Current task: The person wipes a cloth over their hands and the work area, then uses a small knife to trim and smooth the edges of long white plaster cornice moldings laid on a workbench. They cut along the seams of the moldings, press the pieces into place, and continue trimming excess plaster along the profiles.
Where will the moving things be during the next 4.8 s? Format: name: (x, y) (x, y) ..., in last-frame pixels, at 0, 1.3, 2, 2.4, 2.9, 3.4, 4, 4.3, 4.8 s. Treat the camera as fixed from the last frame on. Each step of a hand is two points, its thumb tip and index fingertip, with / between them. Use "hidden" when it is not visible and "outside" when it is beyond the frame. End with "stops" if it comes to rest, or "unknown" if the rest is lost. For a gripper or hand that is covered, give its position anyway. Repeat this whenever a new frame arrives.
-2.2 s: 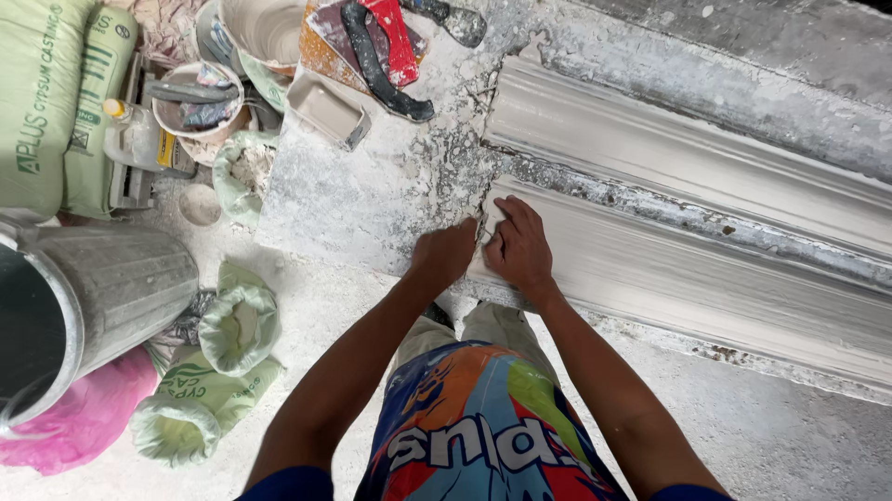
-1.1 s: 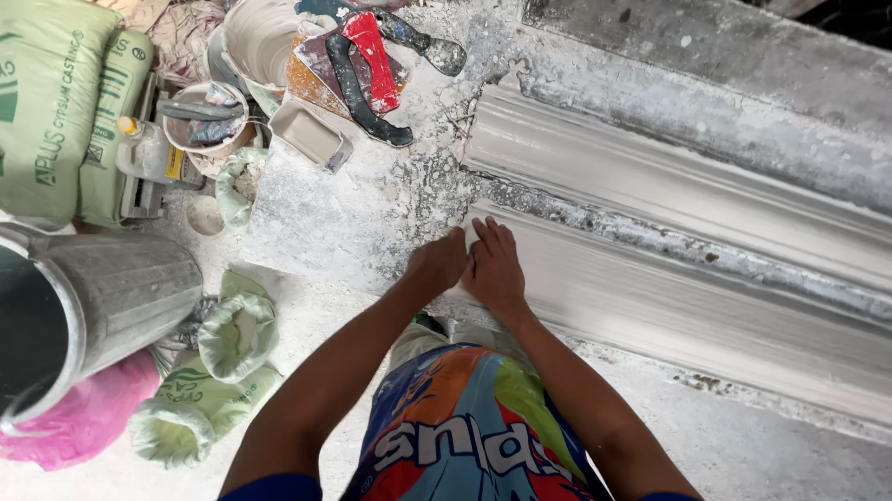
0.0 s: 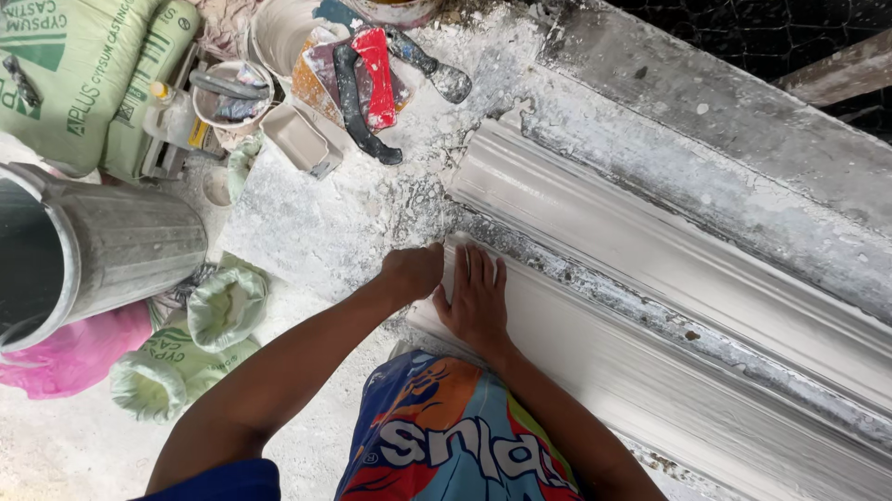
small plaster-stained putty knife: hidden (342, 239) (337, 252) (422, 250) (524, 295) (538, 301) (489, 261) (523, 274) (482, 251)
left hand: (431, 285)/(426, 260) (337, 232)/(321, 210) (334, 248)/(339, 228) (435, 260)/(431, 260) (471, 285)/(468, 249) (512, 300)/(510, 272) (457, 270)/(459, 244) (494, 282)/(493, 265) (450, 264)/(457, 242)
right hand: (438, 286)/(462, 246) (466, 273)/(487, 238) (490, 273)/(494, 253) (497, 312)/(513, 285) (521, 321)/(534, 286) (544, 321)/(537, 289) (497, 282)/(489, 252) (534, 298)/(526, 270) (489, 274)/(482, 246)

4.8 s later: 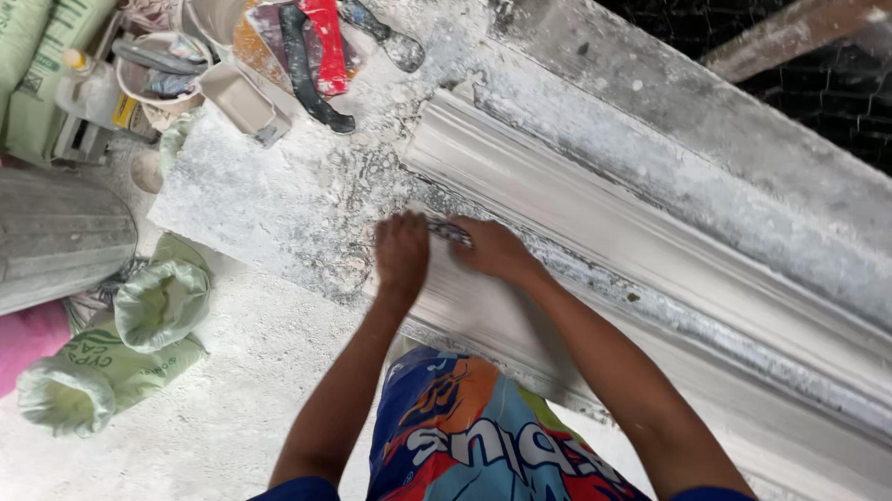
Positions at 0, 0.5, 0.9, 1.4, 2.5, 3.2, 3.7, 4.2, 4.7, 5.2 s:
small plaster-stained putty knife: (440, 228) (454, 280) (443, 246) (464, 256) (443, 237) (476, 256) (496, 266) (540, 288) (617, 319) (654, 331)
left hand: (408, 245)/(415, 223) (458, 280)/(469, 286) (424, 246)/(442, 237) (442, 241)/(461, 242) (423, 223)/(441, 226) (464, 247)/(477, 245) (486, 258)/(493, 255) (530, 282)/(538, 280) (604, 314)/(611, 308) (637, 320)/(654, 321)
right hand: (448, 249)/(441, 224) (452, 313)/(445, 307) (619, 383)/(651, 380) (633, 384)/(668, 393) (623, 382)/(661, 389) (624, 371)/(661, 382) (623, 359)/(653, 355) (616, 351)/(644, 345) (614, 364)/(646, 357) (725, 416)/(754, 416)

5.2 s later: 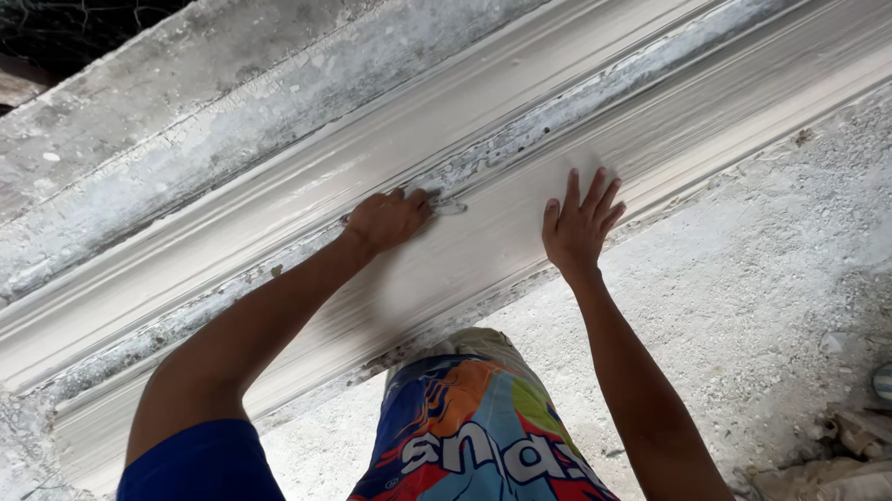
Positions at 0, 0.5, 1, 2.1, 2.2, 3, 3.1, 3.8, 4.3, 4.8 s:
small plaster-stained putty knife: (431, 207) (482, 171) (487, 177) (651, 96) (675, 80) (652, 84) (660, 81) (681, 70) (755, 30) (763, 26)
left hand: (405, 219)/(423, 200) (463, 180)/(468, 173) (461, 193)/(471, 179) (636, 109)/(630, 110) (665, 87)/(656, 84) (622, 99)/(646, 82) (632, 96)/(648, 80) (659, 87)/(673, 71) (743, 39)/(738, 39) (746, 35)/(742, 30)
right hand: (551, 196)/(577, 164) (537, 197)/(563, 162) (632, 154)/(655, 129) (704, 128)/(715, 101) (732, 109)/(743, 83) (839, 35)/(852, 8) (842, 33)/(853, 7) (843, 32)/(858, 5) (841, 28)/outside (808, 57)/(848, 19)

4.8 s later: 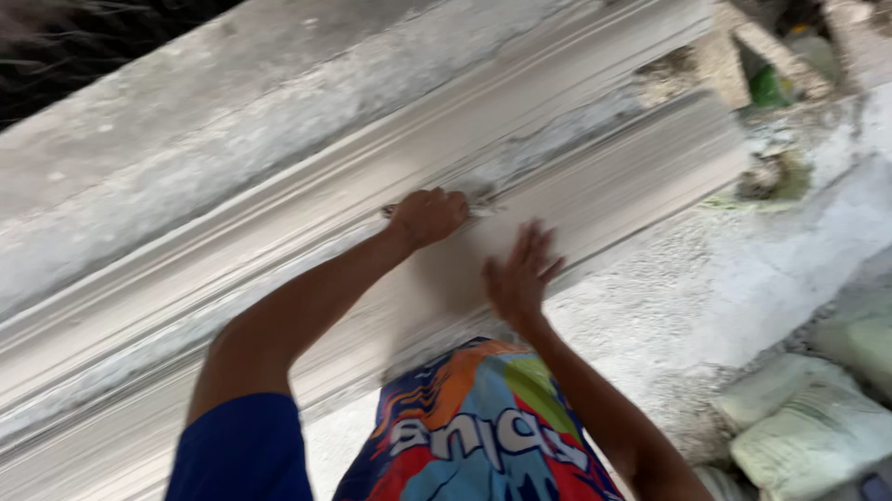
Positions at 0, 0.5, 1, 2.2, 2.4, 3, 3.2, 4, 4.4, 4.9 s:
small plaster-stained putty knife: (467, 210) (426, 229) (467, 207) (507, 199) (541, 179) (614, 147) (623, 137) (619, 133) (483, 247) (584, 258)
left hand: (449, 219)/(450, 212) (416, 236)/(426, 217) (455, 216)/(450, 205) (494, 201)/(497, 196) (532, 185)/(530, 180) (610, 140)/(601, 145) (617, 131)/(606, 133) (622, 145)/(612, 137) (487, 258)/(477, 245) (578, 276)/(578, 262)
right hand: (483, 257)/(523, 220) (682, 135)/(710, 113) (680, 134)/(693, 108) (688, 147)/(688, 125) (686, 149)/(685, 127) (689, 143)/(688, 122) (684, 142)/(685, 122) (677, 145)/(677, 122) (646, 164)/(650, 141) (587, 286)/(586, 257)

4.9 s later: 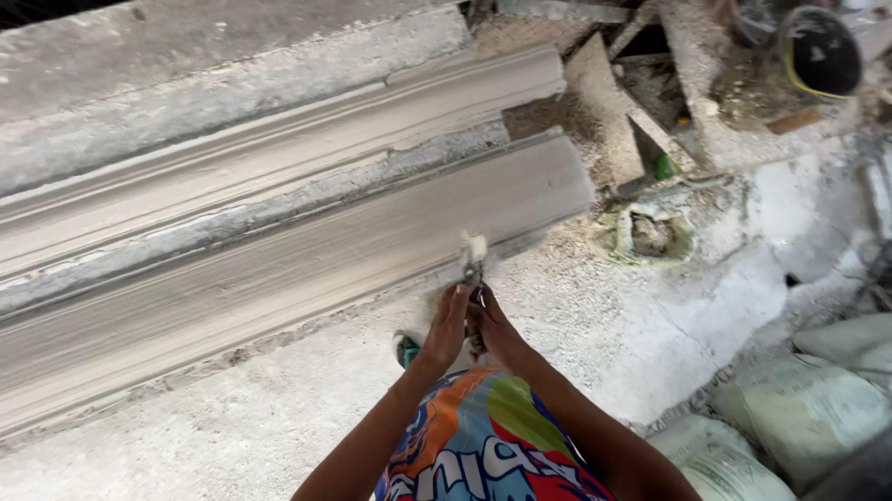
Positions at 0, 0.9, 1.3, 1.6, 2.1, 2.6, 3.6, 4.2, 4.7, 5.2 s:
small plaster-stained putty knife: (474, 278) (625, 250) (577, 212) (576, 213) (581, 200) (589, 205) (591, 192) (575, 188) (572, 181) (610, 249)
left hand: (459, 290)/(469, 282) (487, 173)/(471, 146) (481, 182)/(466, 158) (481, 186)/(467, 161) stops
right hand: (475, 305)/(481, 281) (634, 263)/(623, 250) (585, 225)/(577, 213) (587, 222)/(578, 214) (592, 212)/(583, 202) (591, 210)/(579, 205) (590, 198)/(579, 193) (581, 196)/(572, 192) (572, 181)/(563, 180) (623, 258)/(610, 252)

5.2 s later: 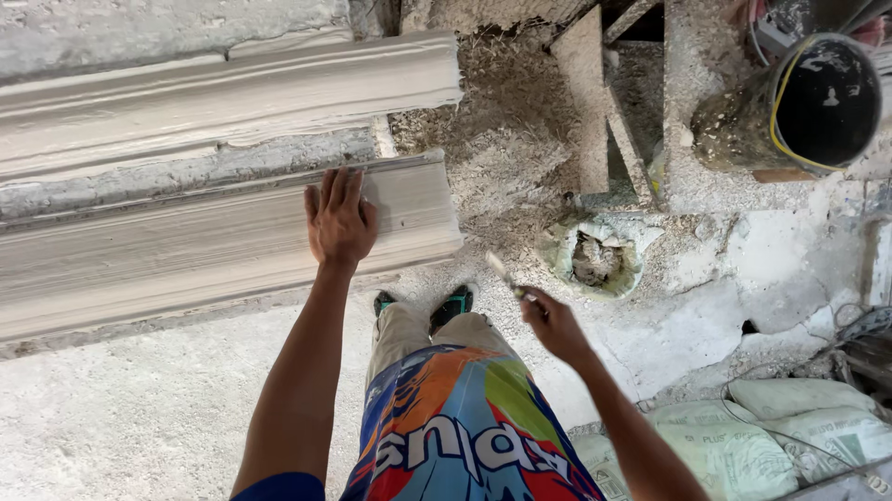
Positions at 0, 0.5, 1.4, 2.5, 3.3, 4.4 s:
small plaster-stained putty knife: (513, 285) (487, 286) (482, 255) (491, 244) (505, 243) (459, 201)
right hand: (520, 301)/(515, 288) (486, 295)/(485, 279) (492, 274)/(488, 259) (503, 262)/(498, 247) (501, 257)/(495, 242) (467, 192)/(461, 198)

